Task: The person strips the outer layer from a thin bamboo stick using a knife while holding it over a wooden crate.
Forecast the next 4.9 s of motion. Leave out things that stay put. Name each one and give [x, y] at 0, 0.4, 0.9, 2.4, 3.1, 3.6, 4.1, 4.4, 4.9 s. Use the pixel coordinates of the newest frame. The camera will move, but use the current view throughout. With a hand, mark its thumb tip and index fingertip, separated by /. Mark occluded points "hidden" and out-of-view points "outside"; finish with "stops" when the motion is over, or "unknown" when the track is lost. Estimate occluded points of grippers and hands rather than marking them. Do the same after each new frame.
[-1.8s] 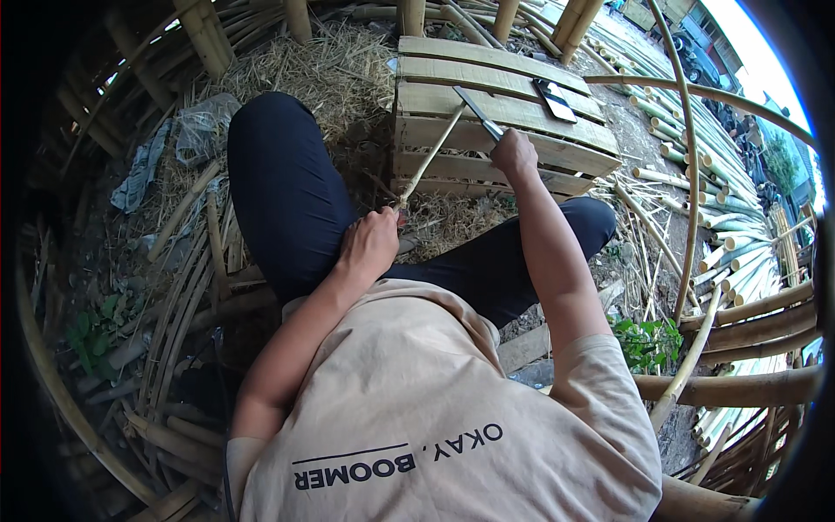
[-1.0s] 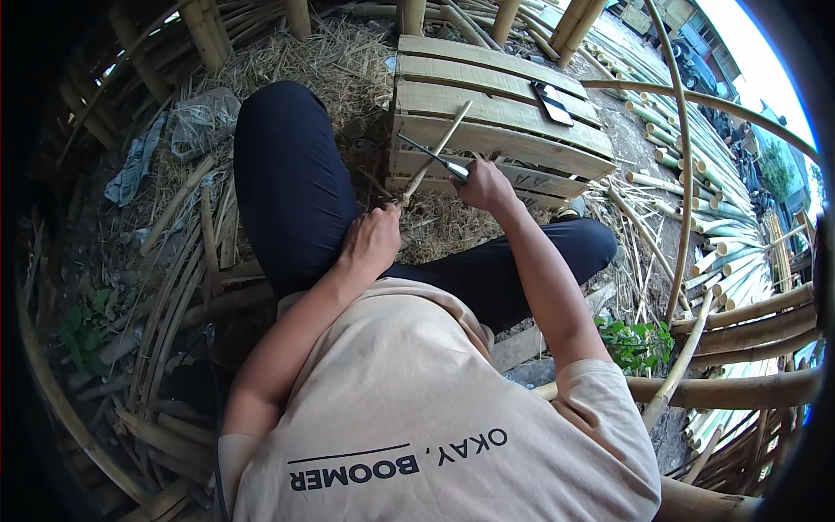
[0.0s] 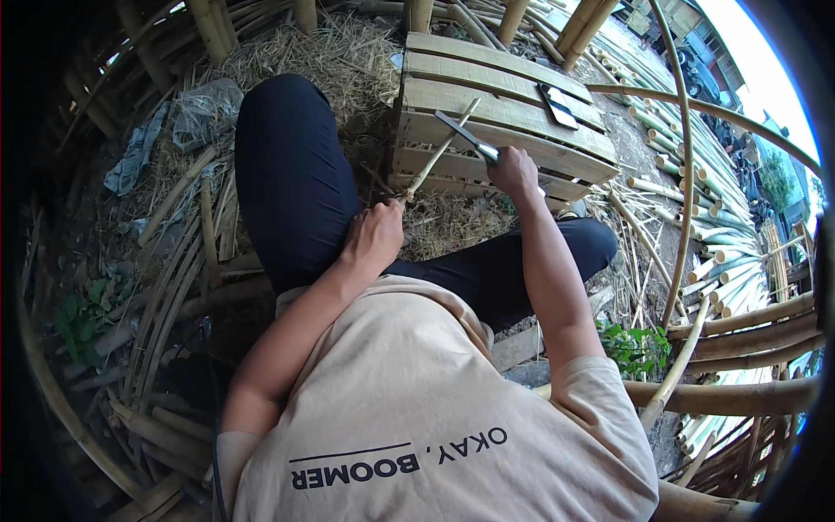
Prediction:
metal knife: [478, 144] [489, 130] [481, 131] [483, 132] [452, 154] [483, 136] [447, 155] [477, 143] [448, 158]
right hand: [494, 163]/[495, 160] [508, 156]/[508, 156] [496, 156]/[499, 155] [500, 157]/[502, 156] [461, 179]/[471, 175] [500, 162]/[506, 161] [465, 179]/[472, 176] [496, 167]/[500, 166] [470, 184]/[474, 180]

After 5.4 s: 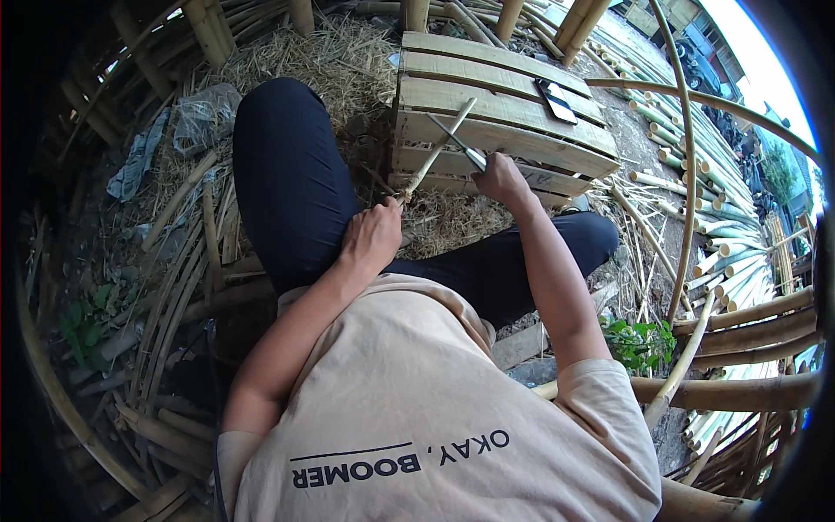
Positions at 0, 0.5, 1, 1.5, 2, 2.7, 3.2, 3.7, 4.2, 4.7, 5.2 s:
metal knife: [465, 147] [469, 147] [480, 143] [476, 143] [448, 164] [448, 159] [484, 138] [447, 160] [467, 149] [441, 167] [441, 179]
right hand: [477, 177]/[485, 171] [476, 172]/[488, 173] [489, 168]/[497, 165] [486, 168]/[494, 163] [462, 186]/[474, 180] [468, 183]/[476, 180] [490, 168]/[500, 166] [470, 183]/[476, 179] [488, 164]/[493, 162] [453, 188]/[466, 186] [459, 197]/[465, 194]

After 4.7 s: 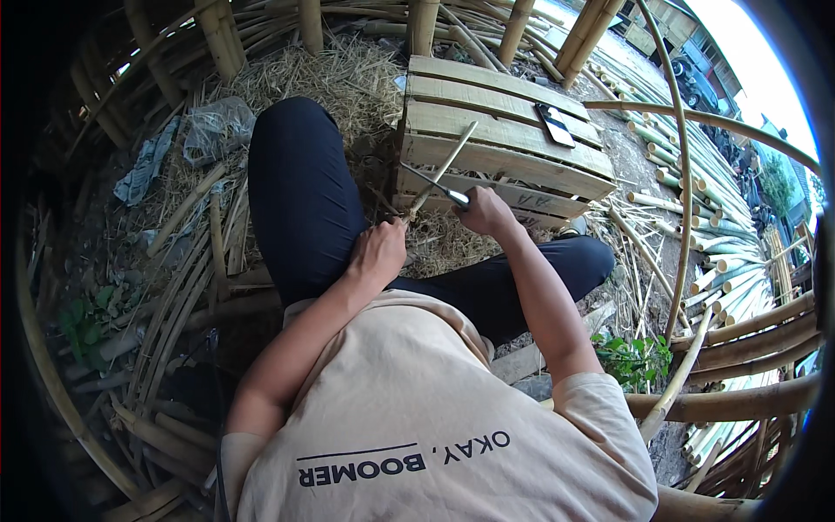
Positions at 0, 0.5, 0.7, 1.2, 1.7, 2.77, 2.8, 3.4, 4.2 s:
metal knife: [444, 189] [444, 201] [468, 178] [450, 198] [459, 186] [451, 183] [450, 183] [492, 154] [481, 165]
right hand: [455, 209]/[468, 207] [461, 218]/[467, 216] [486, 201]/[490, 199] [468, 216]/[472, 213] [477, 208]/[480, 204] [474, 206]/[479, 202] [472, 207]/[477, 202] [508, 181]/[514, 179] [499, 187]/[504, 182]

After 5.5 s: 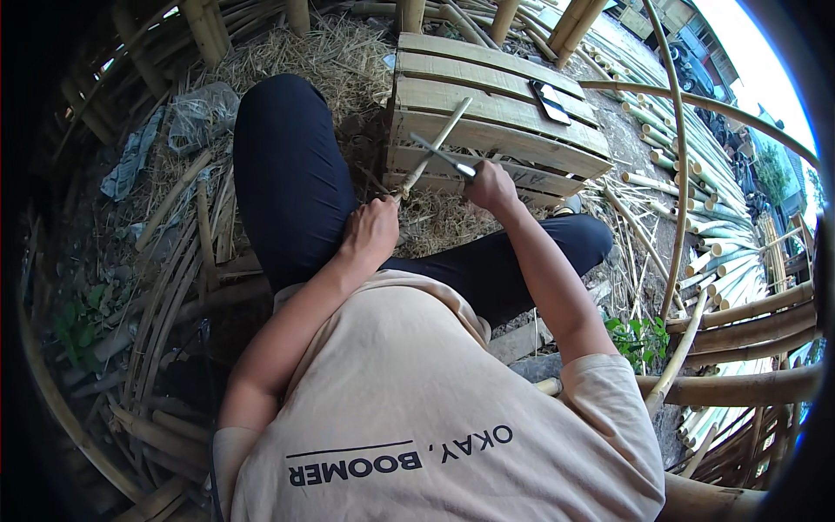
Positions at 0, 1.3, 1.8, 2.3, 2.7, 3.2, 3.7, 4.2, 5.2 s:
metal knife: [451, 162] [453, 162] [447, 157] [438, 169] [459, 161] [476, 148] [444, 173] [476, 151] [459, 149]
right hand: [469, 181]/[476, 180] [476, 178]/[477, 175] [459, 179]/[468, 173] [463, 188]/[463, 184] [474, 182]/[477, 181] [488, 171]/[492, 169] [464, 189]/[466, 187] [493, 176]/[499, 174] [468, 170]/[479, 172]

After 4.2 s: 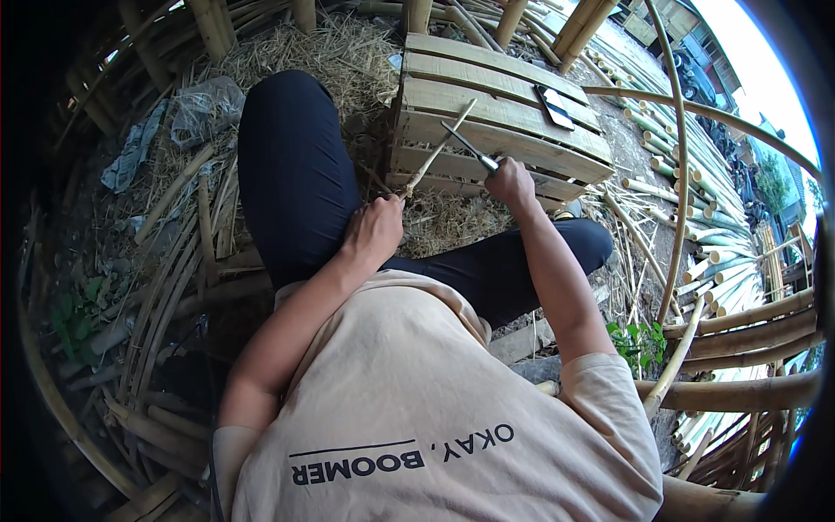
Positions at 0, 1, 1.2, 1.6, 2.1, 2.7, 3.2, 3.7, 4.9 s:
metal knife: [476, 153] [459, 150] [449, 157] [473, 138] [475, 136] [458, 140] [462, 140] [493, 128] [484, 133]
right hand: [494, 178]/[499, 175] [468, 171]/[479, 173] [466, 177]/[468, 176] [489, 160]/[493, 160] [484, 161]/[487, 160] [477, 161]/[477, 156] [474, 162]/[482, 162] [506, 155]/[510, 152] [501, 161]/[502, 159]

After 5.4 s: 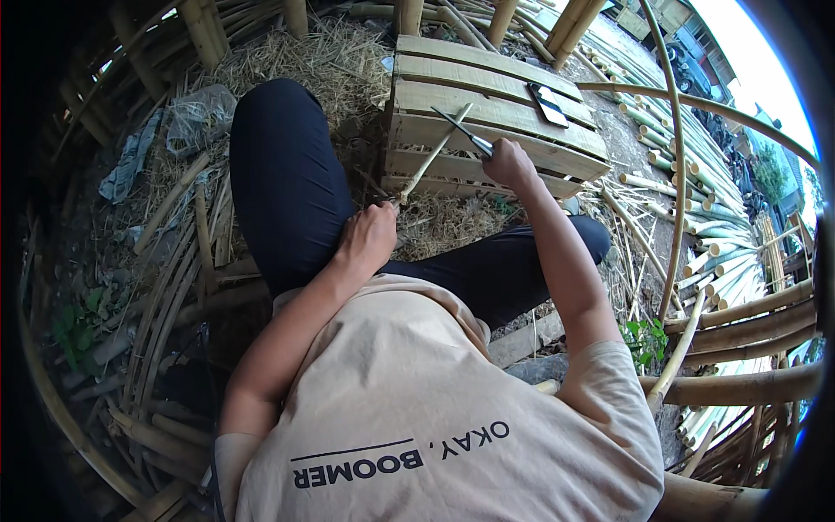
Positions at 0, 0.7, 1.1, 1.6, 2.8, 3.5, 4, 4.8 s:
metal knife: [470, 136] [480, 134] [476, 125] [472, 123] [464, 132] [475, 122] [481, 118] [473, 119]

